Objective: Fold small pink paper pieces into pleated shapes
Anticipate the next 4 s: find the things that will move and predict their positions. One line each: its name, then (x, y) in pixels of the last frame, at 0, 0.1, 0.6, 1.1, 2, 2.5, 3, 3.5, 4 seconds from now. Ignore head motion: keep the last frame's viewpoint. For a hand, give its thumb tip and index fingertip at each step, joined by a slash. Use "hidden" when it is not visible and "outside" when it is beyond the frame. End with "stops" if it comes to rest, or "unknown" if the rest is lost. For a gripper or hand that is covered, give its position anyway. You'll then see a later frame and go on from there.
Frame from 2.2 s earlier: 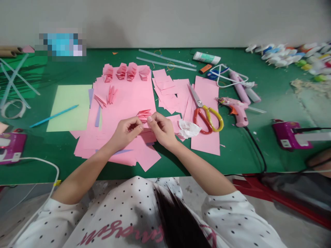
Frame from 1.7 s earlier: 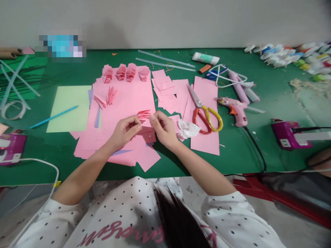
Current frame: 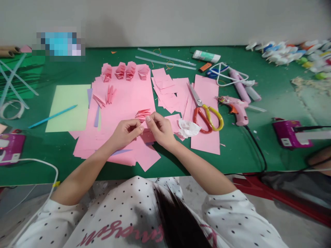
small folded pink paper piece: (144, 125) (144, 125) (144, 123) (143, 125) (142, 127) (151, 112) (144, 112) (147, 106) (139, 124)
left hand: (144, 128)/(138, 136) (145, 128)/(139, 136) (142, 126)/(136, 133) (141, 127)/(133, 133) (142, 125)/(135, 131) (141, 133)/(137, 138) (133, 116)/(128, 129) (129, 110)/(128, 123) (138, 117)/(132, 130)
right hand: (146, 118)/(151, 127) (146, 118)/(151, 128) (140, 127)/(145, 129) (141, 127)/(147, 131) (141, 129)/(149, 134) (150, 113)/(151, 110) (145, 112)/(143, 113) (153, 106)/(151, 108) (146, 122)/(142, 122)

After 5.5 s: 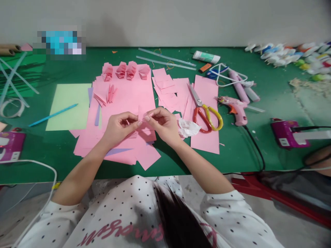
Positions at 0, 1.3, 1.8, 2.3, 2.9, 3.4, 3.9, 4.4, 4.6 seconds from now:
right hand: (145, 118)/(148, 119) (143, 121)/(144, 124) (145, 115)/(148, 123) (142, 118)/(144, 123) (144, 116)/(146, 125) (144, 117)/(146, 126) (141, 120)/(143, 124) (146, 114)/(151, 124) (146, 114)/(150, 125)

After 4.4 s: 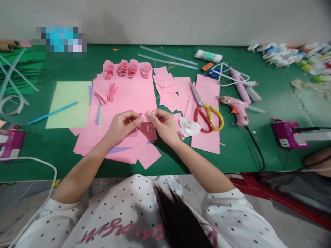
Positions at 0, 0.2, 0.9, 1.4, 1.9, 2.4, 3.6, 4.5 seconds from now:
small folded pink paper piece: (144, 117) (144, 117) (143, 116) (142, 115) (141, 116) (141, 114) (138, 116) (137, 118)
left hand: (144, 120)/(140, 124) (145, 122)/(141, 124) (145, 122)/(137, 125) (144, 118)/(137, 123) (144, 119)/(134, 123) (142, 115)/(133, 121) (139, 116)/(132, 123) (136, 117)/(128, 128)
right hand: (147, 113)/(151, 123) (147, 113)/(151, 124) (143, 118)/(144, 115) (144, 120)/(147, 117) (141, 122)/(145, 121) (141, 119)/(142, 122) (141, 119)/(144, 124) (141, 116)/(143, 125)

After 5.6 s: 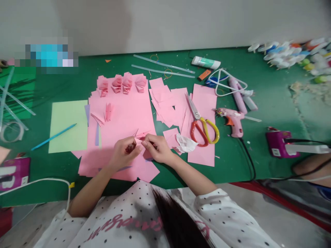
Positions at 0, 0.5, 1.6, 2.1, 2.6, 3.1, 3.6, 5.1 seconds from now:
small folded pink paper piece: (139, 143) (141, 144) (142, 150) (142, 144) (144, 145) (144, 145) (143, 140) (146, 139)
right hand: (142, 142)/(149, 150) (144, 143)/(149, 149) (143, 152)/(142, 150) (145, 151)/(139, 143) (140, 151)/(137, 140) (143, 150)/(138, 137) (145, 148)/(144, 142) (146, 140)/(150, 141)

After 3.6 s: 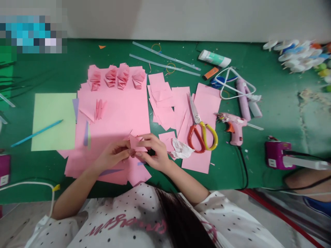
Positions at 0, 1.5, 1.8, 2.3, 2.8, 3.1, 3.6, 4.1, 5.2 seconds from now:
right hand: (137, 154)/(136, 147) (139, 145)/(143, 145) (139, 145)/(143, 145) (138, 148)/(141, 135) (137, 148)/(140, 150) (137, 148)/(141, 151) stops

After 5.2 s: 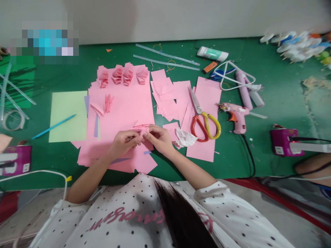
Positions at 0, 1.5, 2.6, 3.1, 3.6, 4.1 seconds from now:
left hand: (143, 138)/(139, 145) (142, 140)/(140, 146) (139, 140)/(135, 146) (140, 138)/(134, 144) (139, 135)/(133, 143) (137, 136)/(133, 141)

